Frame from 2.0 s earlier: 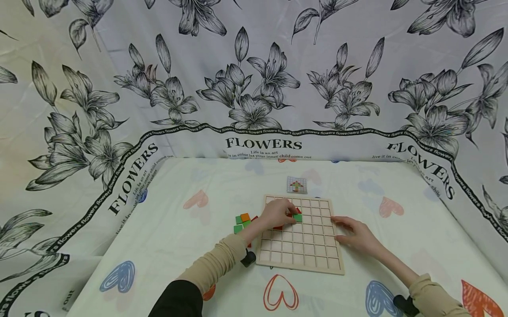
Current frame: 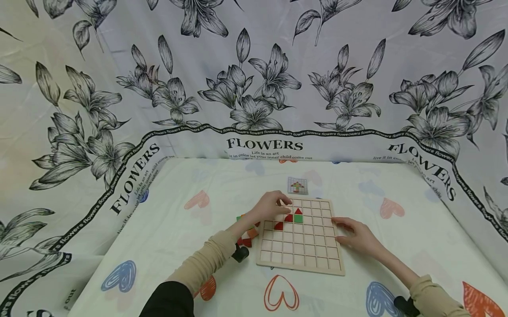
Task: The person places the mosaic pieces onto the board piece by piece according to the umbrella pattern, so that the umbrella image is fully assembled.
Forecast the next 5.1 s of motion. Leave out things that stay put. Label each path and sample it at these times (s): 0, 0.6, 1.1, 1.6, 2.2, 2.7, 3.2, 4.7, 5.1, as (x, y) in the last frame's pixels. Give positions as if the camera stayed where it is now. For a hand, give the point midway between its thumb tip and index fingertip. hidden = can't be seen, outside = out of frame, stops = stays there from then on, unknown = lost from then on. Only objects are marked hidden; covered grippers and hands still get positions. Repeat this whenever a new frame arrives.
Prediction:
orange square tile: (246, 218) (246, 218) (246, 218) (247, 217) (246, 217) (245, 215) (250, 212) (286, 207) (297, 216)
left hand: (286, 209) (253, 199) (243, 212) (244, 218) (243, 219) (242, 217) (245, 214) (281, 209) (293, 218)

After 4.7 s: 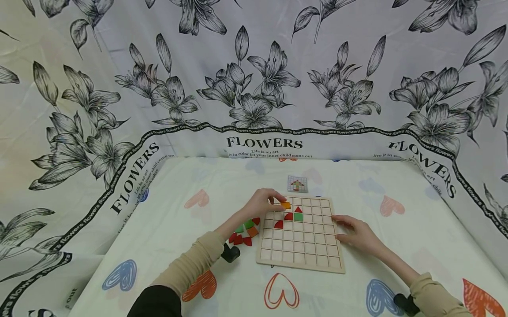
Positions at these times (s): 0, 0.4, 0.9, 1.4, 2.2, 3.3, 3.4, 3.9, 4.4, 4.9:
orange square tile: (286, 205) (297, 214) (300, 224) stops
left hand: (281, 207) (293, 216) (296, 226) (295, 228) (296, 230) (295, 228) (295, 229) (289, 220) (259, 200) (240, 207)

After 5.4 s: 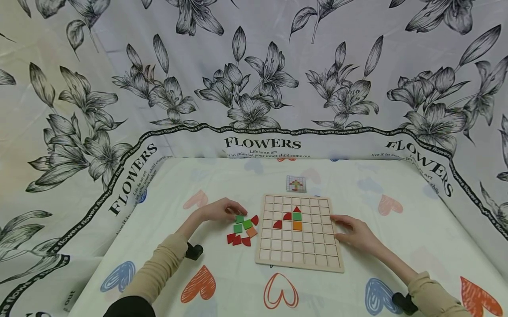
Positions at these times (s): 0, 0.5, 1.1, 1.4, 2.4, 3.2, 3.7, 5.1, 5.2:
green square tile: (240, 219) (239, 218) (239, 216) (241, 215) (268, 206) (286, 221) (287, 224) stops
left hand: (235, 218) (233, 219) (233, 219) (235, 216) (262, 208) (282, 223) stops

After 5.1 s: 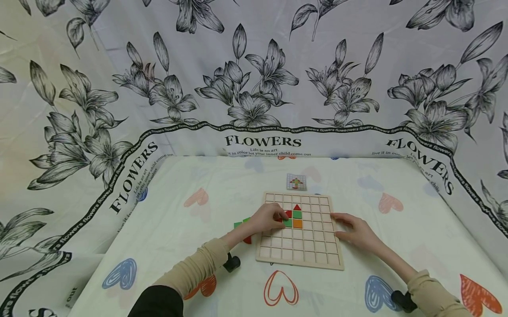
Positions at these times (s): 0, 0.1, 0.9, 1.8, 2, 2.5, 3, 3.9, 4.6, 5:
green square tile: (237, 225) (237, 225) (237, 225) (239, 223) (238, 222) (242, 214) (275, 211) (308, 223) stops
left hand: (282, 224) (281, 223) (239, 216) (234, 225) (234, 225) (238, 217) (272, 212) (306, 225) stops

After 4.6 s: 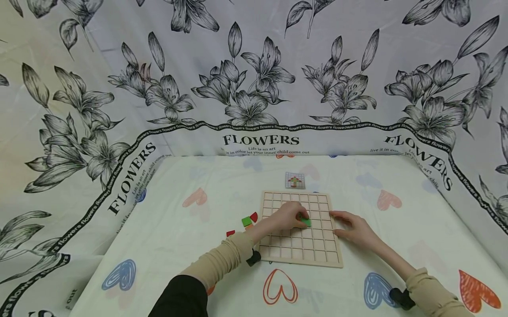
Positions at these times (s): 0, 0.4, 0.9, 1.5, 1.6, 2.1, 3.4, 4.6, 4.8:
red quarter-circle tile: (254, 217) (254, 217) (254, 217) (254, 217) (254, 217) (255, 215) (287, 200) (307, 214) (306, 213)
left hand: (303, 225) (304, 226) (293, 216) (251, 213) (250, 215) (250, 215) (282, 200) (301, 216) (302, 216)

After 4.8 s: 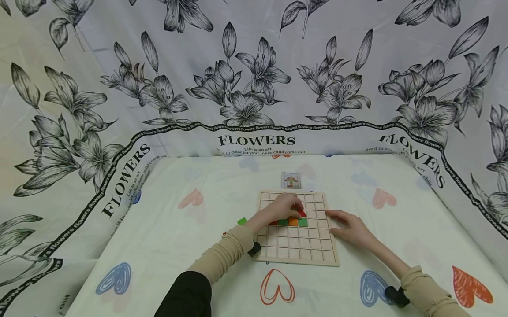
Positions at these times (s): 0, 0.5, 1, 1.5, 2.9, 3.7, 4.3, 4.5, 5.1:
red quarter-circle tile: (227, 235) (227, 235) (227, 235) (227, 235) (224, 234) (246, 218) (274, 207) (284, 206) (306, 214)
left hand: (298, 216) (296, 214) (267, 204) (235, 222) (219, 236) (239, 220) (268, 208) (278, 208) (299, 215)

